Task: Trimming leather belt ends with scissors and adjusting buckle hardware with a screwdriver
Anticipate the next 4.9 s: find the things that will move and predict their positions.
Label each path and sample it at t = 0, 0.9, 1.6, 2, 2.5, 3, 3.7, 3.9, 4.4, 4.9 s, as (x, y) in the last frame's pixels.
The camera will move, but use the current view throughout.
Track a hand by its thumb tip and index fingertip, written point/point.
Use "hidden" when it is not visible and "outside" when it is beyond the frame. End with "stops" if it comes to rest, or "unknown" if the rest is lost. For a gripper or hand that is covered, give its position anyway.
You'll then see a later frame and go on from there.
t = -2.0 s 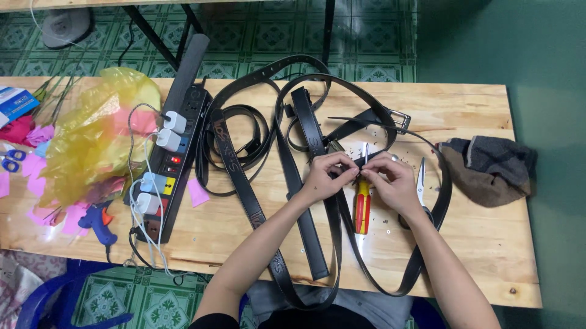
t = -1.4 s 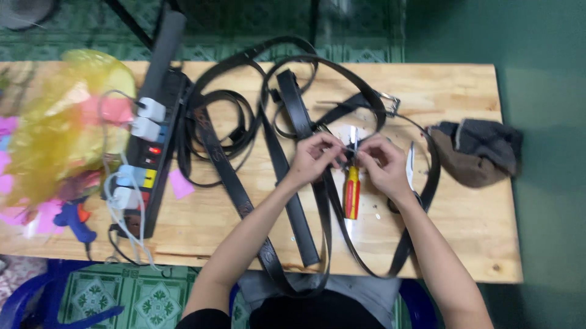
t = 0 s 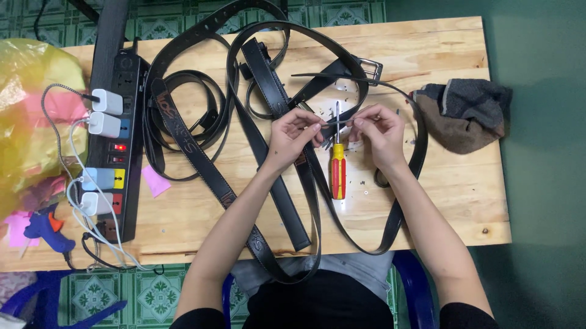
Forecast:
left hand: (320, 125)/(321, 119) (332, 136)/(332, 121) (328, 129)/(334, 122) (328, 129)/(333, 123) (329, 130)/(333, 123) (333, 134)/(333, 126) (331, 131)/(332, 123) (332, 130)/(334, 122) (334, 133)/(331, 128) (328, 128)/(332, 126)
right hand: (356, 119)/(357, 119) (347, 128)/(347, 126) (352, 122)/(352, 120) (357, 119)/(355, 118) (351, 122)/(350, 121) (343, 127)/(341, 126) stops

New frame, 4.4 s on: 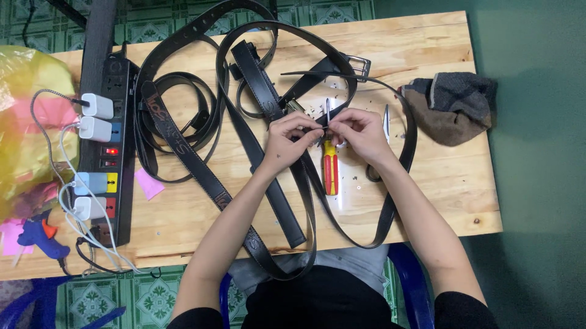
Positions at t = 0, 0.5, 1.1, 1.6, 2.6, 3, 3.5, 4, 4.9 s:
left hand: (323, 130)/(321, 125) (317, 125)/(321, 123) (312, 120)/(319, 118) (313, 123)/(319, 121) (321, 132)/(319, 123) (321, 132)/(318, 123) (322, 132)/(321, 127) (319, 132)/(319, 130) (315, 124)/(317, 123)
right hand: (330, 124)/(329, 123) (332, 121)/(329, 122) (341, 115)/(331, 114) (327, 129)/(327, 116) (333, 123)/(331, 116) (325, 132)/(325, 112) (328, 129)/(325, 125) (326, 130)/(325, 126) (335, 122)/(335, 114)

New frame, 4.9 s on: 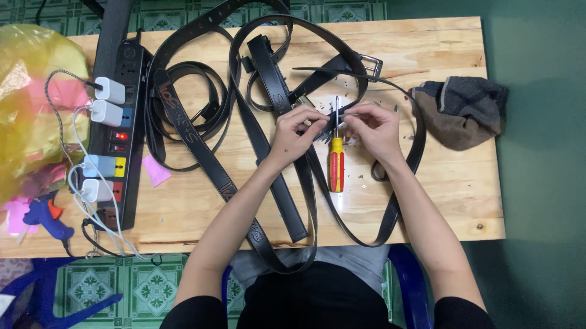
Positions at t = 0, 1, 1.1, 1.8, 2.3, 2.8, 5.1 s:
small thin black leather strip: (337, 116) (333, 124) (333, 125) (331, 120) (331, 116) (332, 119) (348, 107)
left hand: (325, 119)/(328, 119) (329, 125)/(329, 123) (329, 126)/(329, 124) (323, 122)/(324, 119) (318, 117)/(326, 113) (324, 125)/(325, 116) (21, 144)/(35, 146)
right hand: (345, 118)/(346, 111) (337, 125)/(336, 117) (336, 125)/(336, 119) (339, 119)/(339, 112) (340, 119)/(339, 113) (340, 118)/(338, 113) (352, 113)/(352, 94)

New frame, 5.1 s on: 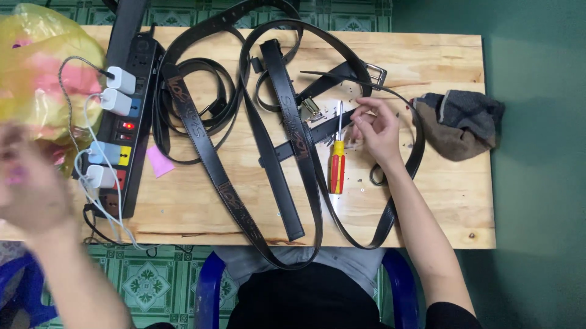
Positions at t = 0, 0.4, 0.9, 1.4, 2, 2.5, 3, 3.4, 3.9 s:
red and yellow screwdriver: (339, 150) (339, 150) (339, 150) (339, 150) (346, 144) (366, 147) stops
gold and black belt buckle: (310, 110) (310, 110) (310, 110) (310, 110) (310, 110) (310, 110) (310, 110) (316, 111) (328, 126)
small thin black leather strip: (353, 111) (349, 113) (352, 112) (339, 126) (332, 134) hidden hidden hidden hidden
left hand: (38, 124)/(51, 127) (64, 153)/(73, 140) (65, 151)/(78, 137) (327, 138)/(326, 130) (333, 137)/(329, 137) (334, 130)/(332, 128) (324, 120)/(323, 117) (317, 115)/(317, 93) (323, 120)/(326, 106)
right hand: (356, 117)/(357, 99) (352, 119)/(352, 103) (351, 119)/(352, 105) (341, 128)/(343, 122) (339, 135)/(341, 129) (368, 123)/(368, 122) (367, 126)/(368, 126) (368, 120)/(368, 118) (340, 132)/(350, 110)

